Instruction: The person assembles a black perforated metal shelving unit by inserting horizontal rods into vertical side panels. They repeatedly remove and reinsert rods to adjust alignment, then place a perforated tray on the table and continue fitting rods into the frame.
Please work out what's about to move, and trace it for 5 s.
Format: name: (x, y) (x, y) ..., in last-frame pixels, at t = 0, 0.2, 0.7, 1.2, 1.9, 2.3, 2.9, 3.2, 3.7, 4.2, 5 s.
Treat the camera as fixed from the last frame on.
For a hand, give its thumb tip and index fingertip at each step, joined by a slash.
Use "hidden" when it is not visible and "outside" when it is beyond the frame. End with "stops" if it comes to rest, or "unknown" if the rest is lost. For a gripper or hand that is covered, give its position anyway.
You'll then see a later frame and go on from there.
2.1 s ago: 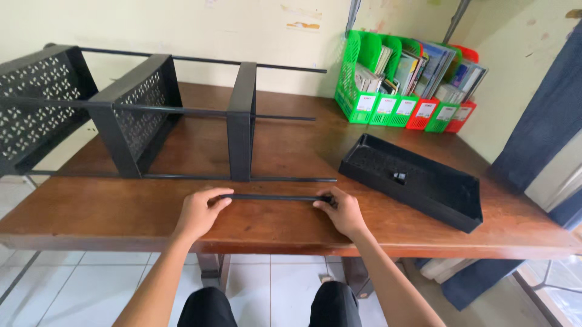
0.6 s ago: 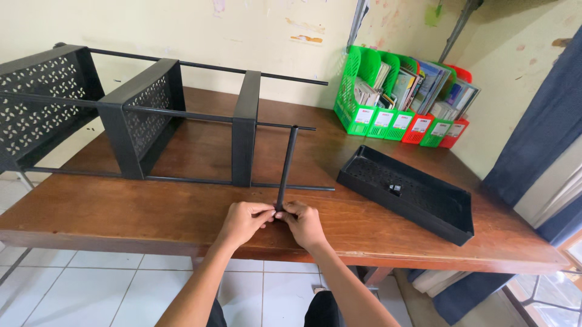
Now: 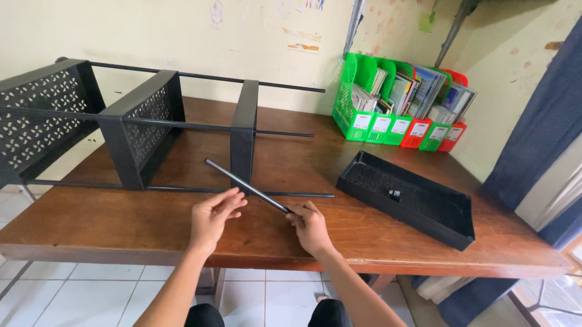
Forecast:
short black rod: (250, 188) (261, 201) (276, 211) (284, 205) (286, 180) (289, 182) (277, 173) (266, 190) (274, 211) (279, 211) (374, 210)
left hand: (235, 198)/(238, 190) (220, 197)/(220, 183) (231, 211)/(227, 203) (236, 214)/(235, 206) (278, 220)/(275, 217) (281, 220)/(279, 216) (261, 173)/(255, 148) (241, 181)/(235, 162) (229, 206)/(229, 200) (234, 211)/(234, 203) (328, 198)/(329, 190)
right hand: (292, 216)/(287, 208) (310, 215)/(303, 205) (322, 213)/(323, 203) (331, 204)/(335, 192) (286, 178)/(289, 169) (288, 184)/(290, 177) (282, 216)/(284, 208) (300, 218)/(299, 206) (313, 216)/(312, 207) (325, 216)/(324, 207) (420, 229)/(420, 219)

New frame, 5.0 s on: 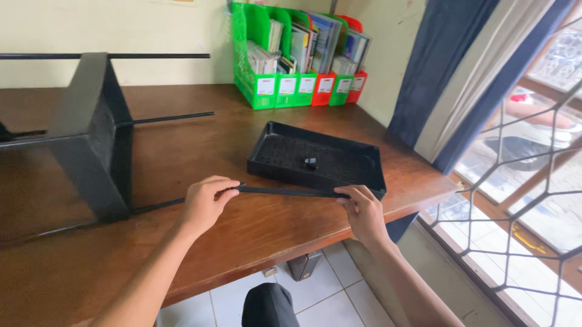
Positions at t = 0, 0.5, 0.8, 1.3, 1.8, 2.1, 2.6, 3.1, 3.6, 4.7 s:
short black rod: (291, 192) (320, 153) (322, 139) (321, 137) (320, 137) (320, 137) hidden hidden hidden hidden
black perforated shelving unit: (41, 145) (41, 145) (41, 145) (41, 145) (41, 145) (41, 145) (41, 145) (41, 145) (41, 145) outside
left hand: (238, 191)/(237, 181) (274, 150)/(275, 144) (282, 136)/(283, 132) (284, 134)/(285, 134) (288, 139)/(288, 139) (287, 139)/(288, 137) (252, 153)/(251, 152) (159, 203)/(160, 200) (144, 222)/(136, 209) (77, 141)/(47, 138)
right hand: (339, 199)/(337, 188) (367, 168)/(366, 158) (360, 154)/(359, 147) (354, 147)/(354, 146) (351, 146)/(352, 146) (350, 146)/(353, 144) (300, 143)/(303, 142) (201, 186)/(201, 183) (183, 209)/(181, 197) (96, 119)/(110, 126)

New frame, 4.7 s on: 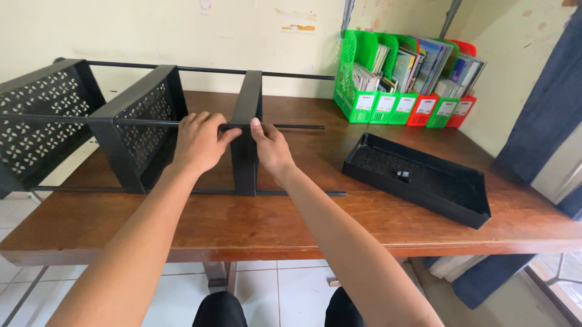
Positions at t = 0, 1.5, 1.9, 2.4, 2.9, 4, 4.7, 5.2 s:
black perforated shelving unit: (136, 127) (140, 109) (133, 122) (133, 124) (128, 122) (114, 108) (95, 101) (108, 76)
left hand: (238, 132)/(221, 128) (262, 187)/(260, 176) (261, 196)/(262, 188) (261, 200)/(260, 188) (262, 114)/(253, 89) (274, 69)/(251, 56) (272, 88)/(243, 64) (242, 151)/(229, 145)
right hand: (254, 119)/(255, 126) (275, 183)/(282, 187) (277, 192)/(279, 189) (275, 197)/(283, 195) (303, 115)/(308, 92) (298, 55)/(299, 51) (313, 80)/(302, 61) (283, 154)/(271, 137)

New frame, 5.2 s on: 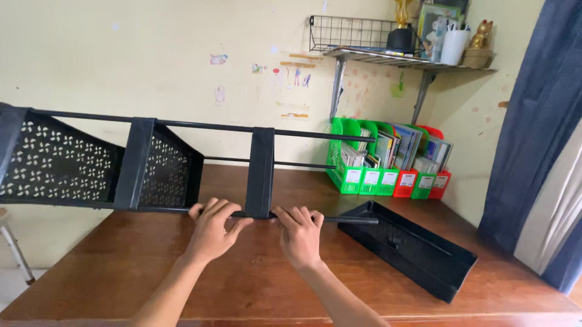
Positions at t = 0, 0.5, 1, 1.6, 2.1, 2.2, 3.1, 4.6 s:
black perforated shelving unit: (155, 167) (160, 212) (167, 220) (167, 221) (167, 221) (169, 216) (169, 217) (167, 222)
short black rod: (325, 136) (325, 136) (325, 136) (325, 136) (325, 136) (333, 214) (339, 221) (339, 224)
left hand: (251, 224)/(240, 219) (258, 259)/(255, 256) (260, 280)/(257, 276) (264, 257)/(262, 252) (293, 223)/(289, 183) (292, 240)/(286, 190) (287, 240)/(290, 206) (288, 245)/(288, 211)
right hand: (285, 226)/(276, 212) (288, 260)/(284, 250) (294, 280)/(286, 275) (299, 263)/(294, 260) (295, 210)/(290, 200) (294, 217)/(290, 207) (294, 225)/(295, 217) (292, 225)/(298, 227)

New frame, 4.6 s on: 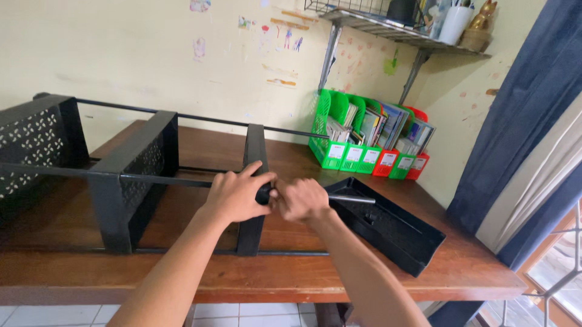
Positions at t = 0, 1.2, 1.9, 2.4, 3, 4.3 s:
left hand: (268, 213)/(271, 178) (265, 209)/(268, 180) (263, 208)/(264, 183) (262, 208)/(264, 184) (262, 210)/(264, 185) (269, 198)/(267, 188)
right hand: (274, 193)/(280, 195) (278, 200)/(300, 193) (299, 196)/(313, 184) (311, 194)/(320, 195) (309, 199)/(316, 195) (345, 207)/(354, 208)

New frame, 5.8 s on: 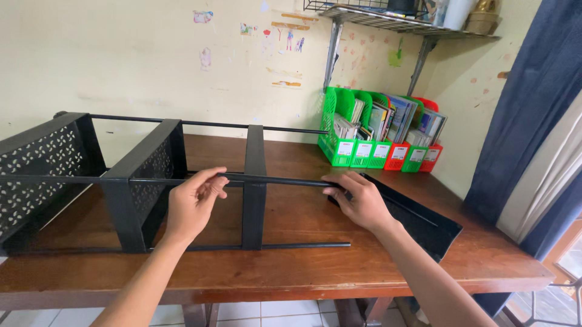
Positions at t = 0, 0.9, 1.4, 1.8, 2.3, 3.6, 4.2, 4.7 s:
short black rod: (280, 181) (275, 179) (309, 156) (322, 186) (329, 187) (332, 175) (364, 180) (373, 167)
left hand: (226, 184)/(226, 171) (222, 165)/(215, 146) (304, 193)/(300, 175) (296, 198)/(294, 184) (293, 203)/(289, 188) (335, 177)/(334, 171) (362, 193)/(362, 183) (357, 204)/(358, 191)
right hand: (329, 193)/(327, 180) (319, 203)/(319, 189) (293, 219)/(297, 207) (351, 183)/(352, 172) (392, 180)/(388, 173) (369, 211)/(371, 213) (365, 221)/(351, 222) (375, 216)/(362, 218)

